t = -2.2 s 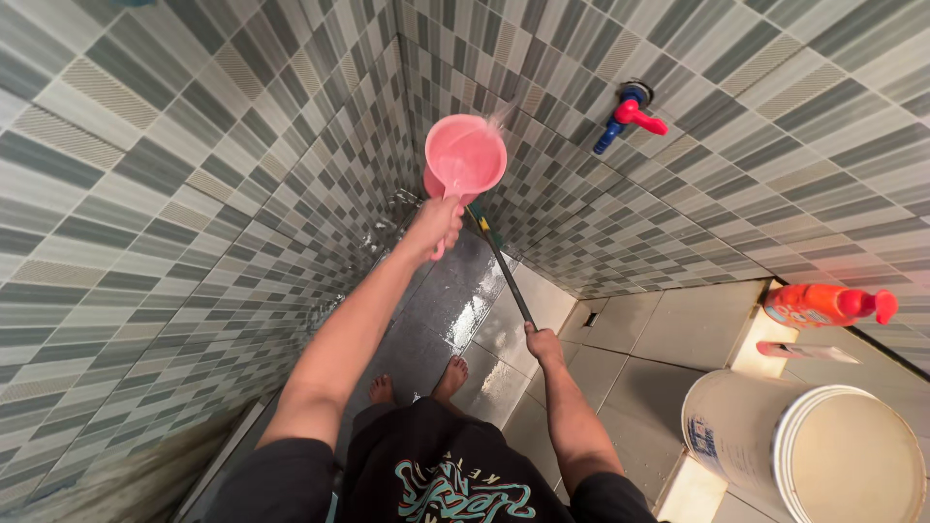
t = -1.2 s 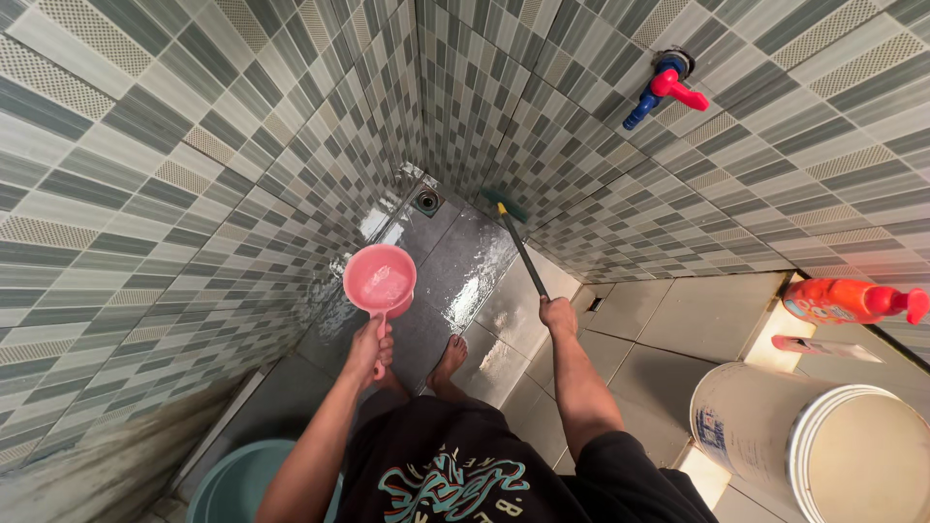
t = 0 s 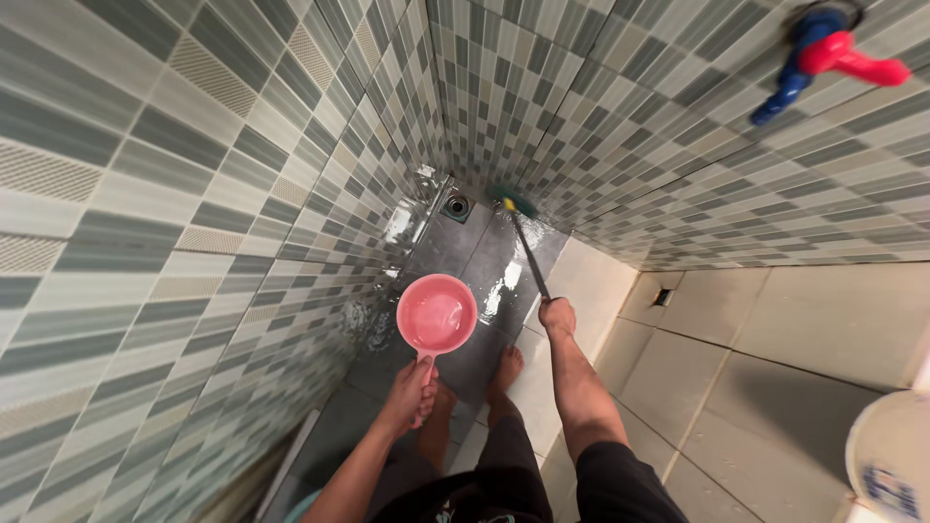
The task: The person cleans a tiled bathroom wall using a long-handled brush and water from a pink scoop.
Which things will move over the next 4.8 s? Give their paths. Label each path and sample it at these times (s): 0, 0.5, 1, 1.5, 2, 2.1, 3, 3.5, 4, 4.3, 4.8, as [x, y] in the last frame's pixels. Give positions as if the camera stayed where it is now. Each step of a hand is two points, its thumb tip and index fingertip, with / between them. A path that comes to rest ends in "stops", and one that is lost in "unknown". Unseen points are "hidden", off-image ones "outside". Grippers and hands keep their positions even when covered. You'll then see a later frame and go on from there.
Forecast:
pink plastic water scoop: [436, 315] [431, 301] [418, 305] [421, 310] [439, 312] [442, 316] [448, 335] [441, 336] [426, 347] [430, 345] [433, 349]
long-handled green and yellow brush: [530, 259] [500, 241] [485, 239] [511, 257] [536, 261] [543, 263] [537, 243] [527, 185] [619, 167] [540, 182] [600, 148]
left hand: [427, 359]/[432, 375] [422, 338]/[427, 354] [408, 339]/[412, 356] [409, 346]/[412, 362] [430, 350]/[433, 366] [433, 355]/[437, 370] [443, 379]/[450, 394] [438, 383]/[447, 396] [422, 395]/[431, 410] [426, 397]/[434, 412] [428, 402]/[436, 417]
right hand: [543, 295]/[548, 304] [519, 276]/[527, 285] [496, 268]/[503, 277] [528, 295]/[537, 296] [556, 295]/[565, 305] [558, 291]/[568, 302] [565, 301]/[572, 317] [559, 285]/[562, 297] [580, 289]/[572, 296] [566, 299]/[565, 310] [571, 287]/[559, 298]

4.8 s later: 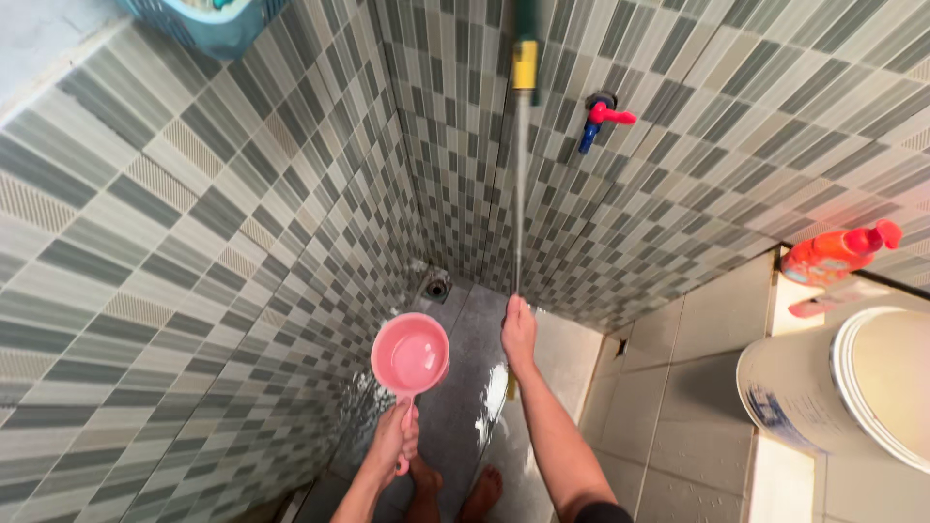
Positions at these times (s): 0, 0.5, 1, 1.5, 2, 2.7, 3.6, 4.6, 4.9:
pink plastic water scoop: [410, 354] [408, 350] [412, 345] [416, 352] [415, 337] [413, 287] [410, 288] [411, 337] [420, 345]
long-handled green and yellow brush: [519, 196] [519, 209] [575, 218] [566, 237] [565, 231] [497, 211] [501, 232] [524, 267] [525, 287]
left hand: [406, 400]/[414, 416] [403, 395]/[412, 411] [407, 394]/[416, 412] [413, 408]/[420, 427] [411, 385]/[420, 403] [407, 335]/[414, 352] [405, 332]/[411, 349] [408, 384]/[415, 401] [415, 395]/[423, 412]
right hand: [515, 297]/[510, 312] [539, 303]/[539, 310] [596, 299]/[601, 319] [600, 294]/[613, 313] [596, 292]/[609, 310] [530, 282]/[541, 305] [538, 301]/[552, 324] [554, 311]/[569, 333] [557, 327]/[573, 351]

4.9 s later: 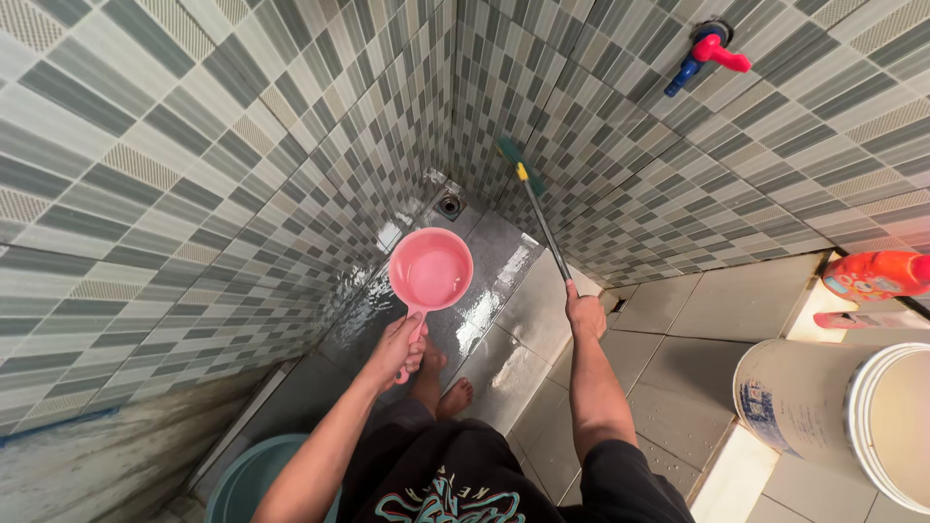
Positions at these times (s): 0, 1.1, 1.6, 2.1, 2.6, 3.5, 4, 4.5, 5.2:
pink plastic water scoop: [432, 270] [467, 230] [453, 213] [467, 233] [491, 255] [456, 272] [457, 277] [470, 283] [479, 292]
long-handled green and yellow brush: [546, 232] [561, 274] [541, 254] [555, 268] [552, 267] [514, 250] [496, 236] [558, 281] [571, 284]
left hand: [417, 318]/[422, 335] [450, 269]/[451, 286] [437, 247]/[436, 264] [453, 267]/[454, 284] [480, 292]/[484, 306] [449, 302]/[452, 316] [449, 306]/[453, 318] [459, 312]/[461, 324] [463, 323]/[464, 337]
right hand: [568, 280]/[577, 306] [567, 293]/[577, 311] [549, 271]/[559, 288] [560, 282]/[569, 300] [560, 286]/[567, 303] [531, 280]/[537, 294] [510, 263]/[518, 273] [567, 295]/[574, 303] [578, 296]/[586, 309]

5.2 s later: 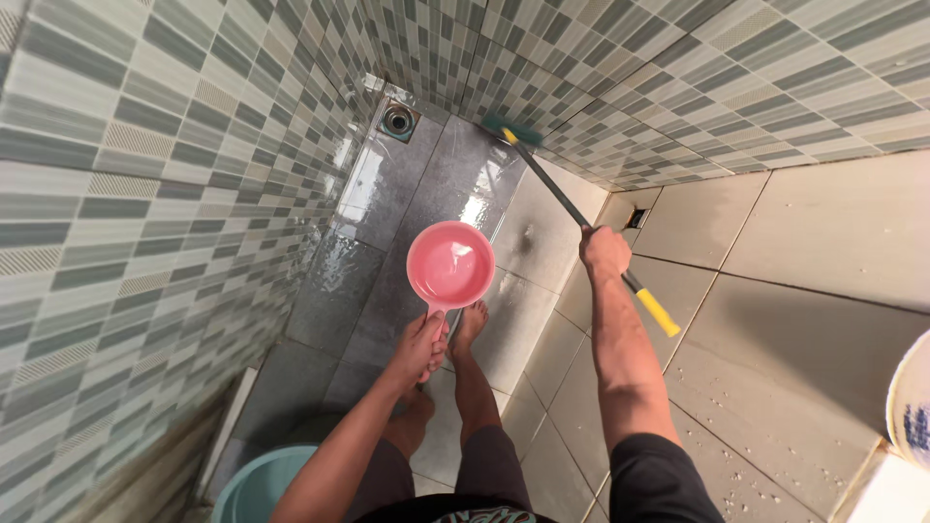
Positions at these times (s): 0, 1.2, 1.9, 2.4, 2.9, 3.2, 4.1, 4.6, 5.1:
pink plastic water scoop: [450, 266] [420, 275] [398, 305] [402, 291] [413, 280] [436, 264] [419, 251] [430, 279] [434, 285]
long-handled green and yellow brush: [573, 212] [536, 151] [536, 184] [486, 133] [555, 121] [584, 71] outside outside [918, 9]
left hand: [437, 316]/[443, 332] [413, 333]/[421, 351] [391, 364]/[400, 381] [395, 354]/[405, 372] [406, 342]/[415, 361] [427, 323]/[434, 342] [409, 324]/[421, 346] [412, 349]/[419, 371] [414, 356]/[419, 377]
right hand: [583, 228]/[596, 241] [567, 244]/[572, 250] [563, 232]/[573, 250] [529, 204]/[540, 225] [594, 214]/[599, 233] [597, 209]/[594, 226] [586, 172]/[575, 193] [679, 190]/[642, 219] [730, 223]/[685, 238]

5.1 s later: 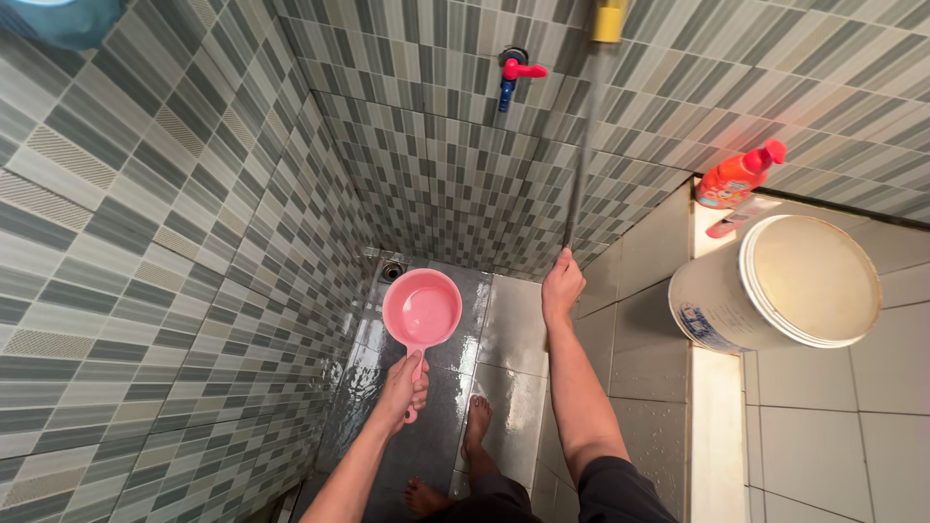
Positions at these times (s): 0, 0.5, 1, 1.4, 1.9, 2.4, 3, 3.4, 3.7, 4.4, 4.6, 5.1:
pink plastic water scoop: [421, 309] [447, 286] [440, 270] [424, 277] [424, 266] [424, 276] [421, 298] [440, 335] [520, 193] [464, 309] [484, 378] [570, 181]
long-handled green and yellow brush: [586, 153] [549, 156] [475, 188] [496, 236] [528, 227] [556, 254] [595, 243] [521, 382] [528, 370] [521, 395] [518, 408] [527, 375]
left hand: [417, 353]/[423, 368] [441, 329]/[446, 346] [436, 314]/[443, 331] [424, 319]/[431, 336] [417, 311]/[422, 329] [407, 316]/[408, 335] [406, 329]/[406, 347] [429, 355]/[429, 369] [502, 221]/[499, 243] [448, 330]/[439, 345] [470, 368]/[467, 381] [544, 198]/[537, 217]
right hand: [565, 249]/[557, 267] [570, 253]/[567, 276] [522, 259]/[531, 277] [535, 284]/[545, 299] [548, 303]/[554, 321] [535, 325]/[521, 343] [553, 316]/[528, 335] [518, 409]/[499, 437] [524, 397]/[507, 427] [519, 417]/[506, 444] [516, 419]/[505, 444] [524, 410]/[509, 435]

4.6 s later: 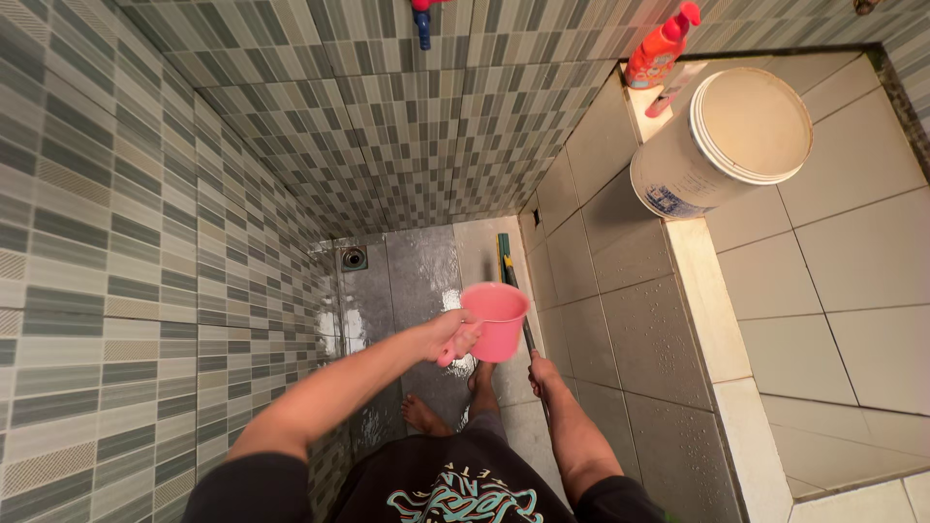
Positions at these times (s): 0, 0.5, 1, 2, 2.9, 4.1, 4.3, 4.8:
pink plastic water scoop: [491, 320] [520, 100] [419, 256] [356, 278] [380, 260] [459, 197] [460, 189] [451, 201]
long-handled green and yellow brush: [529, 334] [527, 302] [565, 170] [479, 64] [514, 79] [592, 103] [515, 108] [502, 68]
left hand: [475, 316]/[478, 329] [499, 126]/[498, 147] [412, 293]/[421, 314] [356, 314]/[372, 333] [378, 300]/[392, 319] [454, 235]/[465, 257] [457, 229]/[468, 251] [455, 240]/[467, 259]
right hand: [531, 343]/[529, 369] [535, 333]/[530, 359] [552, 259]/[538, 287] [517, 163]/[528, 185] [555, 167]/[569, 190] [557, 185]/[536, 212] [543, 188]/[538, 211] [532, 165]/[531, 186]

